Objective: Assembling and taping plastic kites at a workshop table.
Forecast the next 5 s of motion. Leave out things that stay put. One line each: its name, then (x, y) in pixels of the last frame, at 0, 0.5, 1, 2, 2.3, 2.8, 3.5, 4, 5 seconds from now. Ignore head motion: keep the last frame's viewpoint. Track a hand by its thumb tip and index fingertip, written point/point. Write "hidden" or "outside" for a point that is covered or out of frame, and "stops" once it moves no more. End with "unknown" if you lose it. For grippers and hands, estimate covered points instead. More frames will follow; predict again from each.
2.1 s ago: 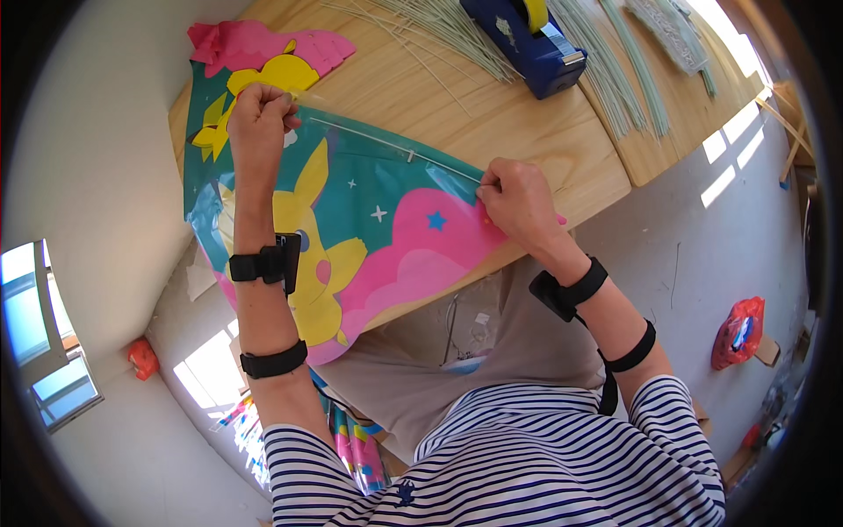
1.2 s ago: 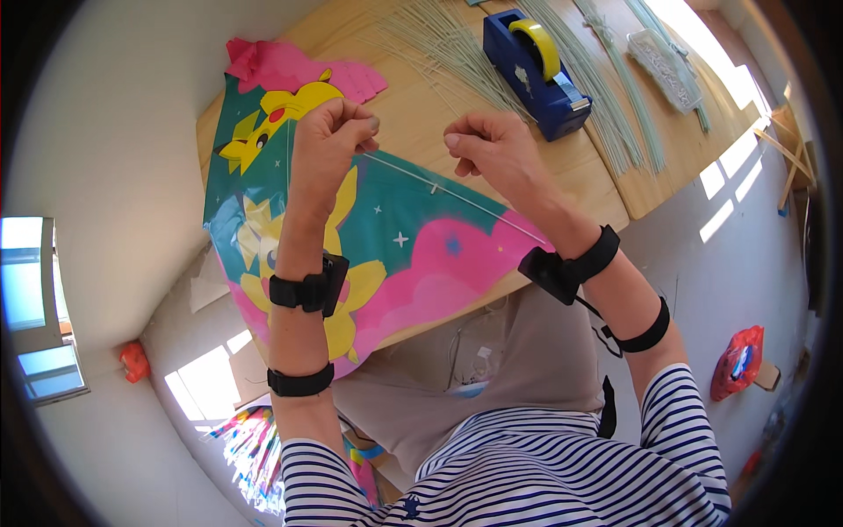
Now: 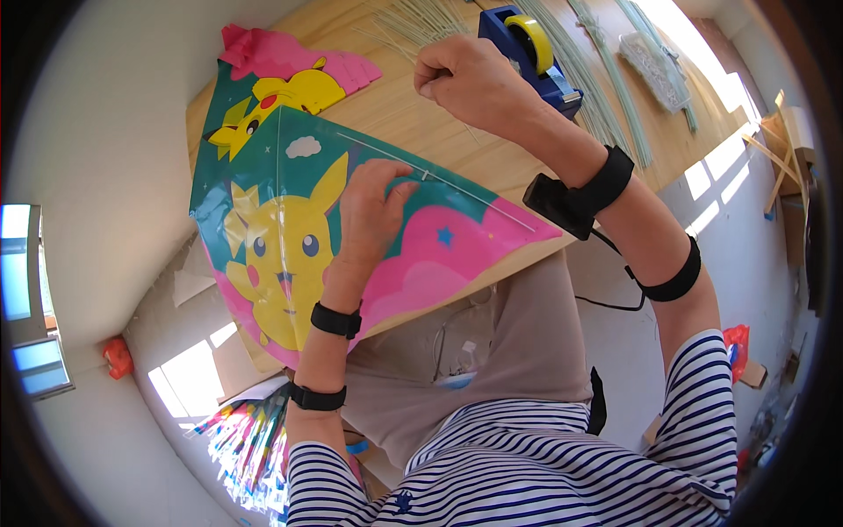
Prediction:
long strip of clear tape: (428, 119) (452, 138) (495, 163) (534, 214) hidden hidden hidden hidden hidden
left hand: (414, 187)/(405, 168) (419, 197)/(422, 172) (423, 197)/(415, 167) (444, 204)/(415, 167) stops
right hand: (431, 85)/(428, 84) (462, 103)/(454, 105) (510, 135)/(495, 135) (551, 200)/(550, 198) (552, 213)/(553, 207) (546, 232)/(547, 225) (547, 231)/(545, 225) stops

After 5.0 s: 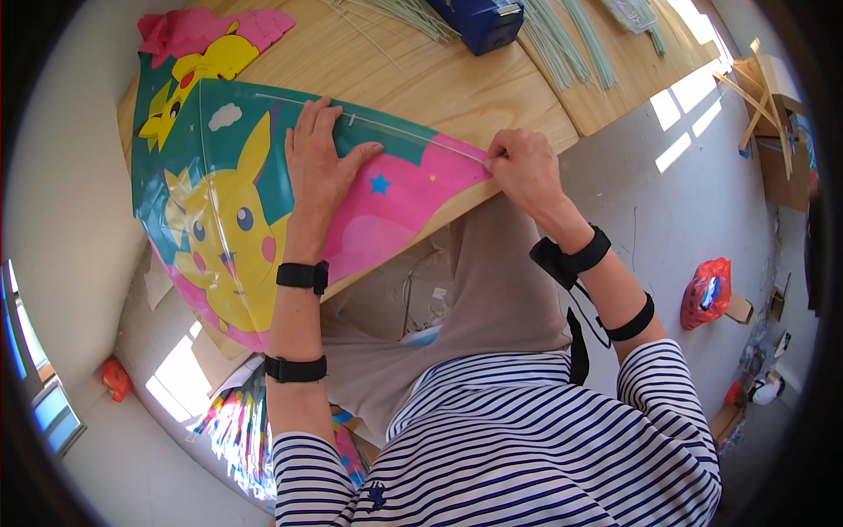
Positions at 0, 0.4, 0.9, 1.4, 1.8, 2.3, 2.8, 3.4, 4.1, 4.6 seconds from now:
right hand: (501, 158)/(493, 158) (501, 159)/(498, 158) (510, 153)/(514, 150) (376, 121)/(373, 116) (368, 129)/(365, 115) (487, 166)/(487, 159) (510, 161)/(511, 159) (502, 165)/(506, 167) (472, 188)/(471, 146) (387, 206)/(371, 148)

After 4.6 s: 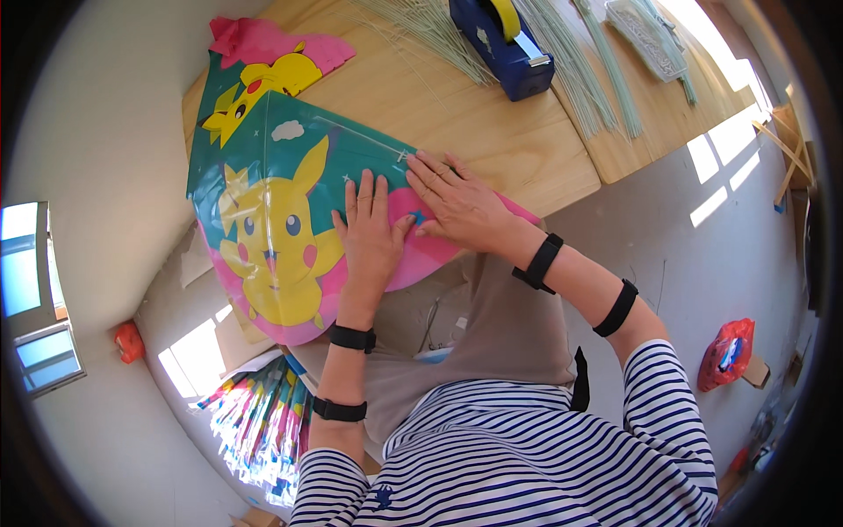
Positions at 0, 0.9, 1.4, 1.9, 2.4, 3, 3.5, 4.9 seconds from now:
short piece of clear tape: hidden hidden hidden (531, 64) (536, 84) (504, 107) (418, 154) (419, 154)
right hand: (421, 232)/(414, 177) (501, 286)/(485, 218) (548, 77)/(555, 65) (538, 62)/(536, 70) (550, 79)/(545, 88) (499, 114)/(502, 119) (427, 154)/(429, 154) (425, 141)/(432, 137)

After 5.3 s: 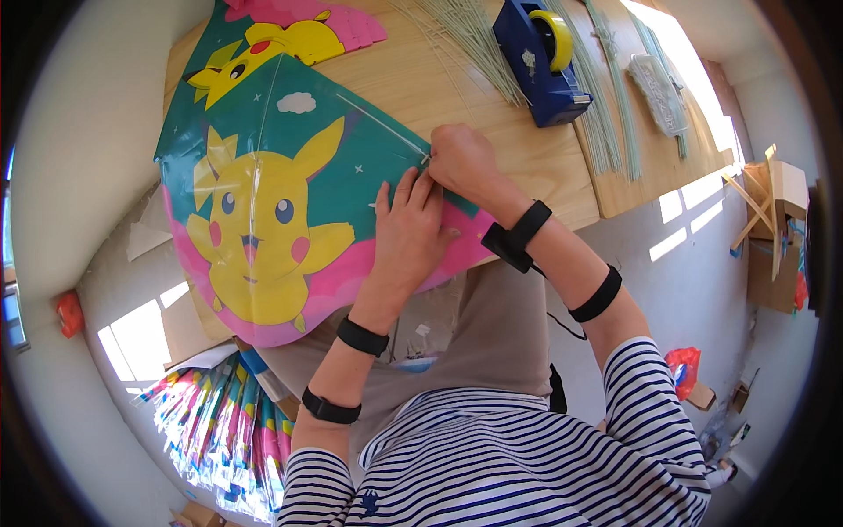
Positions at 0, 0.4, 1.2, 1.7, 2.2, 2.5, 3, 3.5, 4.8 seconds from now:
short piece of clear tape: hidden hidden (567, 95) (572, 111) (565, 111) (560, 110) (457, 145) (420, 148) (424, 147)
left hand: (450, 231)/(438, 183) (445, 229)/(433, 181) (438, 230)/(427, 181) (439, 229)/(427, 181) (438, 230)/(427, 182) (440, 228)/(431, 183) (434, 234)/(423, 193) (422, 231)/(408, 192) (444, 225)/(422, 181)
right hand: (434, 160)/(437, 155) (592, 91)/(594, 97) (576, 87)/(574, 93) (579, 115)/(573, 121) (568, 112)/(569, 112) (562, 115)/(559, 117) (467, 145)/(467, 142) (428, 139)/(429, 139) (424, 139)/(436, 136)

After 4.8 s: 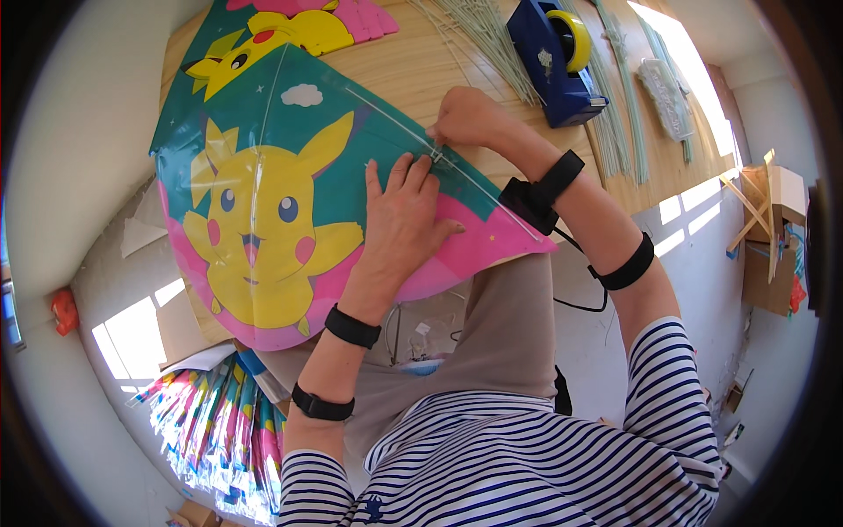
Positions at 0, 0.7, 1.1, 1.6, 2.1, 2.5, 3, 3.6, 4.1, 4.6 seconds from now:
teal and pink Pikachu kite sheet: (300, 203) (300, 203) (300, 203) (288, 201) (297, 198) (249, 134) (282, 117) (295, 109) (306, 134) (291, 146)
left hand: (454, 226)/(432, 181) (452, 224)/(433, 177) (453, 224)/(434, 177) (440, 245)/(421, 196) (323, 338)/(265, 298) (466, 265)/(448, 200) (313, 265)/(270, 236) (478, 224)/(465, 178) (300, 238)/(274, 208) (296, 275)/(264, 242)
right hand: (434, 137)/(445, 134) (438, 152)/(441, 147) (438, 142)/(440, 136) (462, 154)/(467, 141) (511, 143)/(510, 130) outside unknown

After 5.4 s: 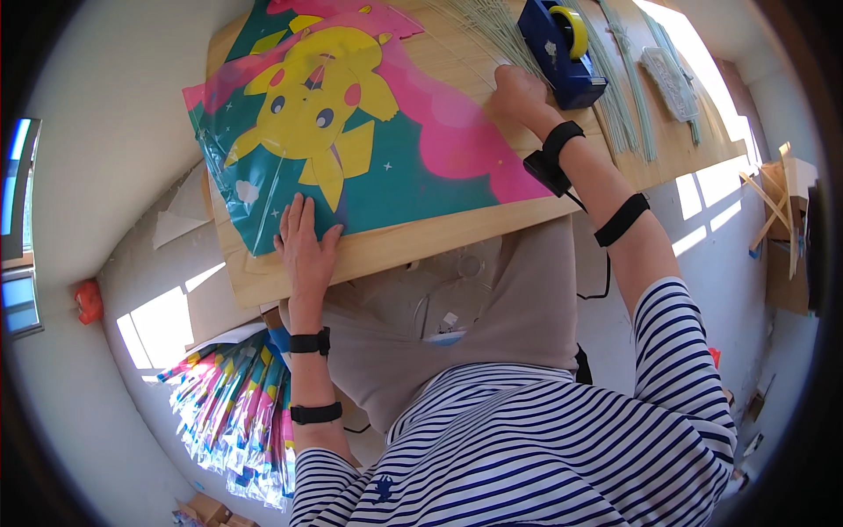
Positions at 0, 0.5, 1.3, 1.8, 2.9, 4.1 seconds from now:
thin white rod with connector: hidden (427, 159) (426, 211) (429, 202) (429, 205) (441, 206)
left hand: (336, 229)/(309, 200) (356, 223)/(342, 201) (423, 213)/(425, 208) (421, 208)/(425, 205) (412, 207)/(416, 205) (422, 212)/(425, 208)
right hand: (501, 93)/(502, 87) (494, 174)/(498, 171) (500, 205)/(501, 204) (514, 228)/(515, 221) (483, 250)/(477, 222) (487, 207)/(483, 199)

